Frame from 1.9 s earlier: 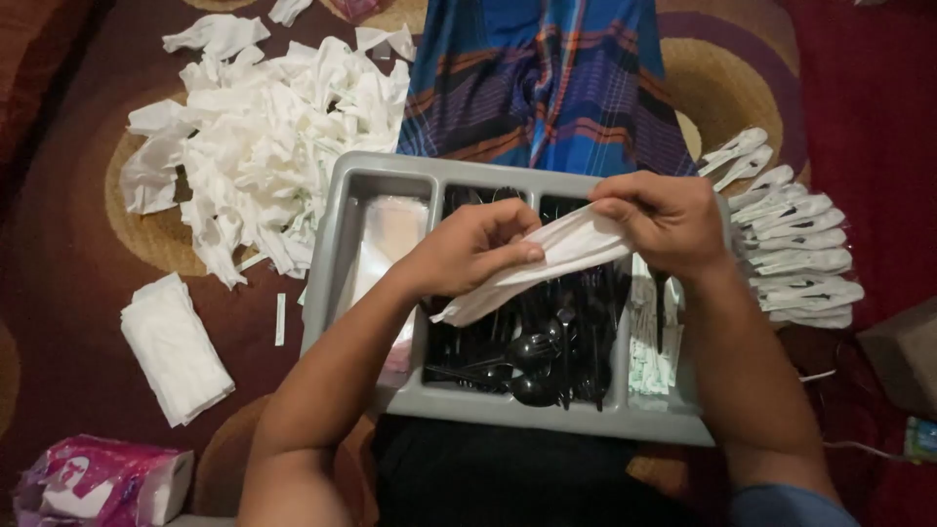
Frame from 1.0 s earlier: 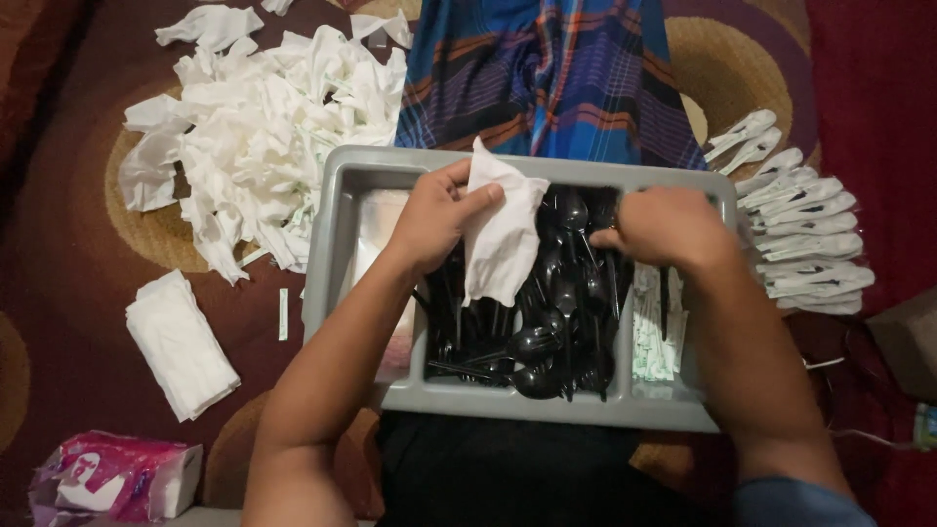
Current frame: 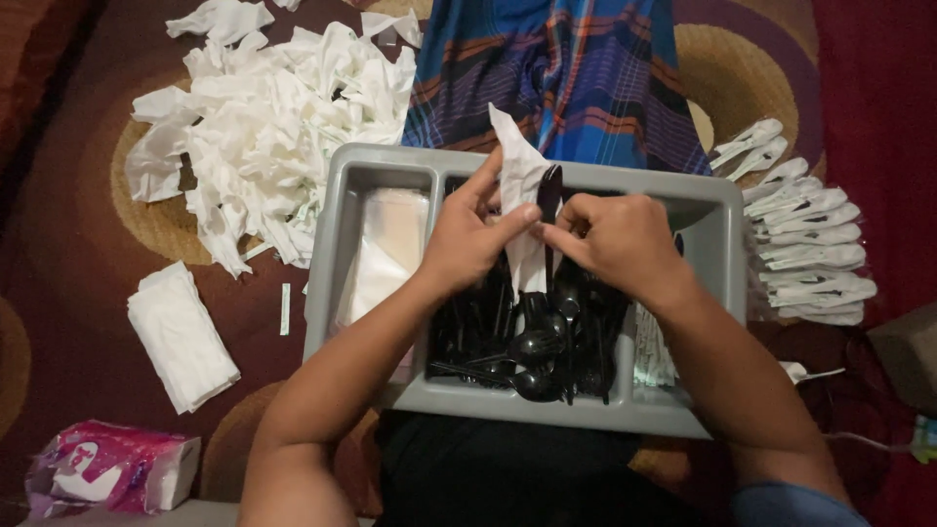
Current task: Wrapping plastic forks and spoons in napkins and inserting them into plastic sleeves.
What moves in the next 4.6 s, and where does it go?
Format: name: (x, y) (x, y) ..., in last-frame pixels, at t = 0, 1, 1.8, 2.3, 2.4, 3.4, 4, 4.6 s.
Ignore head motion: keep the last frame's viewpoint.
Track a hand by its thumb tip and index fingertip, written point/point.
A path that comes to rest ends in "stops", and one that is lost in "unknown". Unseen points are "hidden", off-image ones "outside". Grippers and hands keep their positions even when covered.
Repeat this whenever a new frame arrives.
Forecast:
white paper napkin: (520, 190) (553, 184) (562, 181) (570, 179) (571, 179) (530, 192) (543, 200) (547, 198)
black plastic fork: (549, 220) (541, 243) (542, 244) (537, 240) (538, 241) (524, 250) (536, 257) (544, 245)
left hand: (529, 213)/(501, 143) (541, 235)/(515, 144) (551, 242)/(526, 162) (546, 258)/(539, 217) (544, 257)/(538, 216) (541, 223)/(520, 171) (555, 234)/(528, 178) (544, 218)/(534, 187)
right hand: (542, 231)/(573, 234) (564, 165)/(560, 181) (550, 210)/(568, 179) (559, 195)/(579, 168) (561, 190)/(580, 169) (565, 264)/(525, 207) (541, 213)/(560, 200) (547, 212)/(563, 200)

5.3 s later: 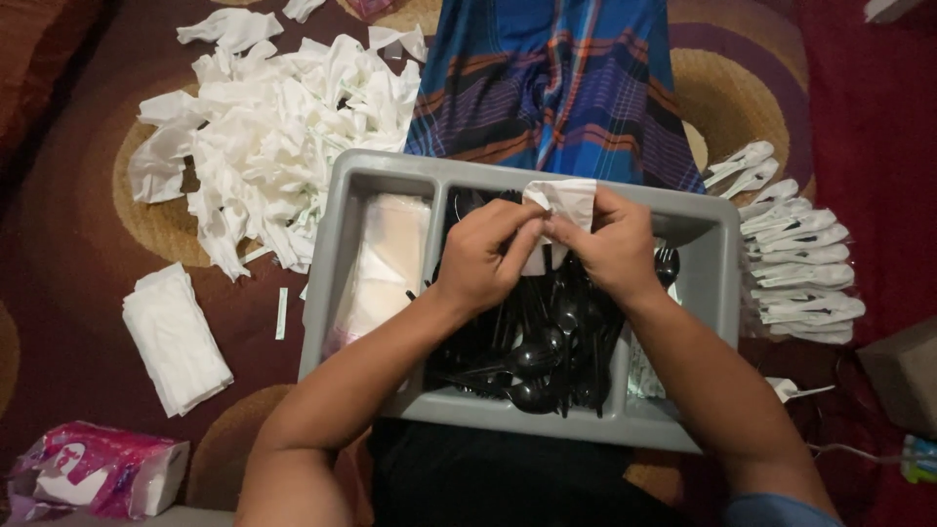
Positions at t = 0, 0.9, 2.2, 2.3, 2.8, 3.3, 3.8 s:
white paper napkin: (556, 209) (553, 224) (532, 239) (536, 241) (533, 245) (545, 227) (551, 229)
black plastic fork: (548, 258) (546, 268) (543, 268) (542, 271) (531, 273) (534, 258) (535, 261)
left hand: (542, 223)/(551, 211) (534, 223)/(535, 213) (524, 214)/(525, 206) (526, 215)/(527, 206) (539, 224)/(536, 208) (540, 229)/(537, 216) (541, 234)/(539, 223)
right hand: (538, 226)/(556, 203) (535, 246)/(552, 217) (553, 245)/(545, 239) (569, 219)/(571, 192) (541, 244)/(548, 207) (548, 231)/(561, 199) (551, 223)/(561, 204)

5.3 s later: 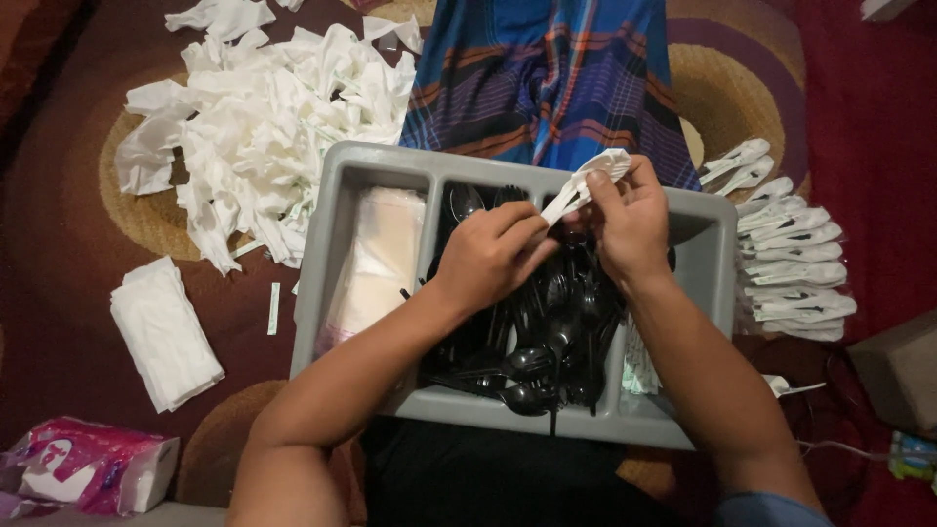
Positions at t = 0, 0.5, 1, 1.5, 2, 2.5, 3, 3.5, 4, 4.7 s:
white paper napkin: (587, 181) (585, 180) (586, 181) (580, 195) (589, 188) (585, 189) (581, 190) (587, 186) (562, 139) (581, 145)
black plastic fork: (572, 199) (569, 198) (571, 197) (573, 205) (577, 200) (571, 201) (569, 202) (573, 199) (547, 164) (561, 169)
left hand: (549, 235)/(544, 225) (536, 225)/(533, 221) (532, 220)/(539, 211) (533, 234)/(543, 227) (538, 245)/(539, 227) (536, 238)/(534, 215) (532, 239)/(532, 222) (532, 240)/(532, 221) (535, 220)/(526, 196) (542, 228)/(534, 210)
right hand: (596, 174)/(607, 170) (595, 173)/(603, 169) (598, 175)/(608, 167) (597, 173)/(609, 169) (602, 172)/(615, 169) (602, 174)/(612, 168) (597, 176)/(611, 171) (601, 175)/(612, 170) (546, 223)/(543, 200) (550, 211)/(551, 204)

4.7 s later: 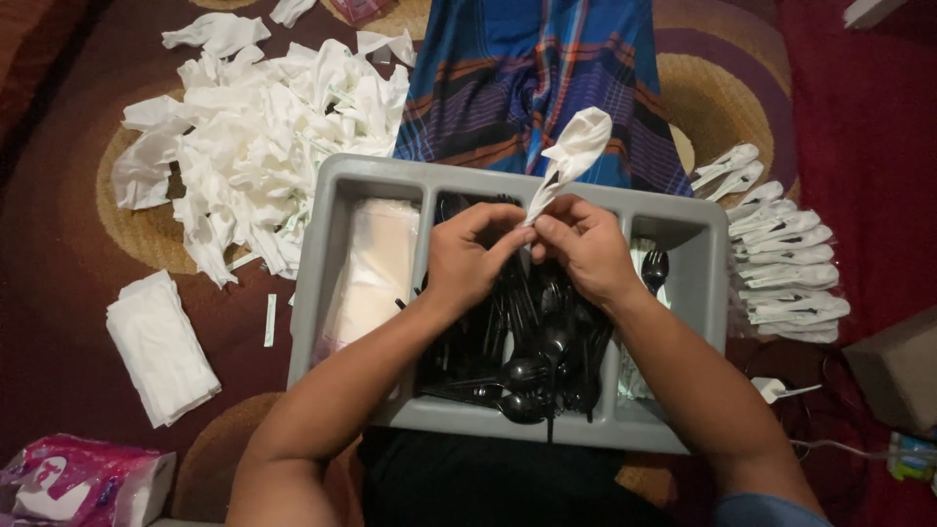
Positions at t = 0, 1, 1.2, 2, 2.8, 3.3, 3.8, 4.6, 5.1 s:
white paper napkin: (572, 154) (602, 148) (650, 116) (661, 107) (668, 92) (662, 90) (664, 95) (568, 187) (580, 177)
black plastic fork: (553, 177) (583, 174) (631, 148) (640, 140) (647, 120) (643, 117) (645, 123) (565, 218) (568, 210)
clear plastic sleeve: hidden hidden hidden hidden hidden hidden (361, 242) (503, 248) (511, 240)
left hand: (536, 235)/(527, 218) (537, 236)/(528, 225) (505, 224)/(493, 216) (437, 177)/(418, 156) (325, 162)/(318, 158) (368, 217)/(383, 209) (383, 184)/(382, 171) (496, 197)/(501, 188) (501, 203)/(493, 163)
right hand: (543, 218)/(544, 211) (557, 210)/(567, 200) (606, 175)/(618, 170) (619, 161)/(627, 164) (638, 151)/(633, 145) (632, 151)/(633, 147) (633, 155)/(636, 157) (565, 267)/(561, 249) (555, 255)/(555, 239)

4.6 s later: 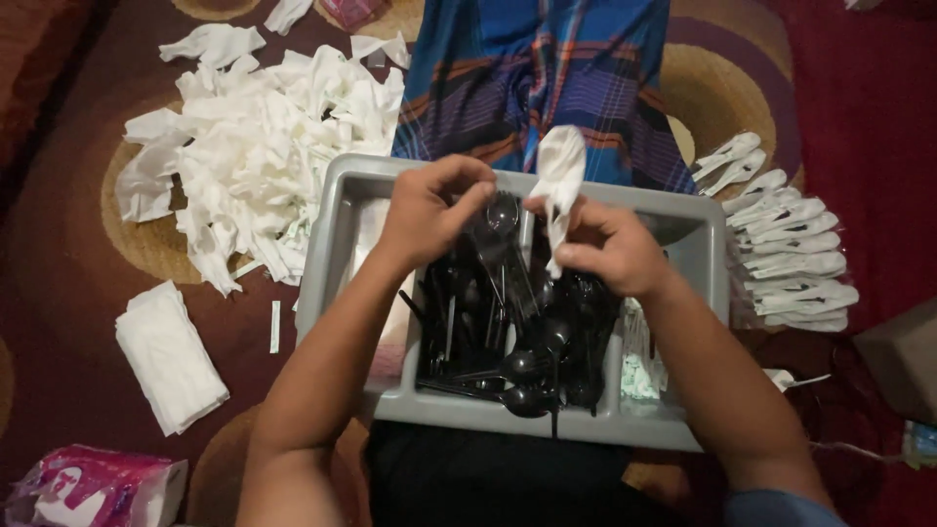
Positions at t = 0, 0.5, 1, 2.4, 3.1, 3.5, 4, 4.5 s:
white paper napkin: (559, 179) (571, 168) (608, 144) (542, 190) (508, 237) (509, 234) (534, 216) (512, 219)
black plastic fork: (558, 209) (560, 201) (593, 176) (551, 218) (523, 260) (523, 258) (545, 241) (526, 247)
clear plastic sleeve: (498, 242) (506, 234) (505, 184) (448, 165) (442, 164) (448, 169) (436, 161) (449, 171)
left hand: (489, 191)/(492, 182) (493, 197)/(485, 159) (506, 223)/(510, 215) (466, 181)/(460, 173) (462, 184)/(457, 173) (465, 187)/(462, 176) (453, 178)/(446, 171) (473, 191)/(469, 185)
right hand: (560, 258)/(556, 240) (550, 246)/(549, 230) (572, 218)/(574, 204) (556, 253)/(564, 253) (535, 294)/(544, 292) (539, 292)/(546, 290) (556, 276)/(567, 278) (538, 281)/(550, 282)

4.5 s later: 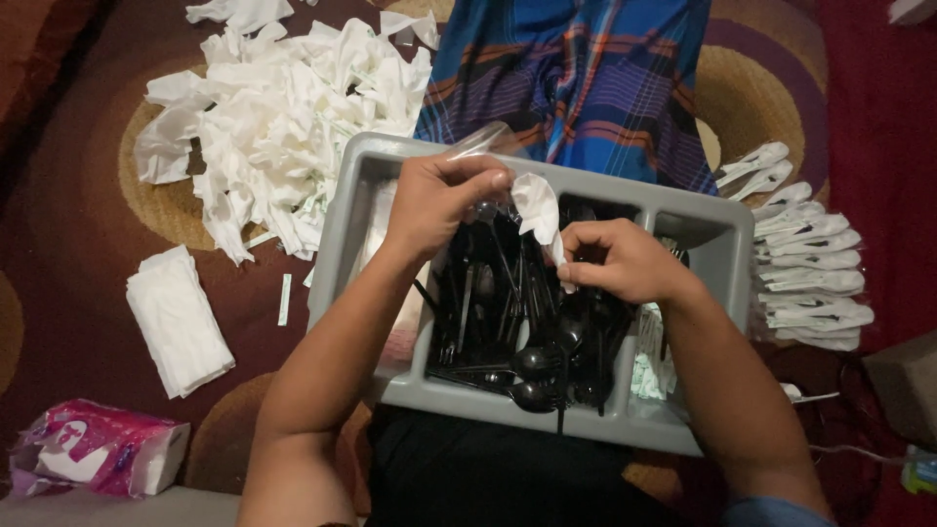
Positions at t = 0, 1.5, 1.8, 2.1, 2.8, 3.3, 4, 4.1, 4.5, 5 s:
white paper napkin: (539, 212) (538, 212) (538, 205) (534, 208) (518, 188) (498, 172) (483, 160) (485, 159) (482, 155) (475, 150)
black plastic fork: (550, 242) (547, 242) (548, 237) (543, 238) (530, 215) (516, 199) (507, 188) (507, 187) (503, 184) (494, 177)
clear plastic sleeve: (482, 157) (521, 171) (515, 142) (523, 138) (497, 144) (479, 141) (477, 145) stops
left hand: (505, 180)/(500, 173) (540, 253)/(527, 249) (544, 258)/(532, 255) (545, 255)/(521, 235) (532, 222)/(507, 214) (534, 197)/(498, 198) (535, 184)/(484, 203) (535, 185)/(488, 202) (533, 196)/(509, 193) (515, 194)/(495, 189)
right hand: (559, 277)/(571, 280) (554, 271)/(567, 274) (555, 265)/(561, 263) (549, 271)/(555, 268) (546, 250)/(557, 215) (546, 251)/(550, 232) (551, 246)/(554, 230) (549, 245)/(552, 231) (547, 246)/(549, 232) (629, 193)/(632, 183)

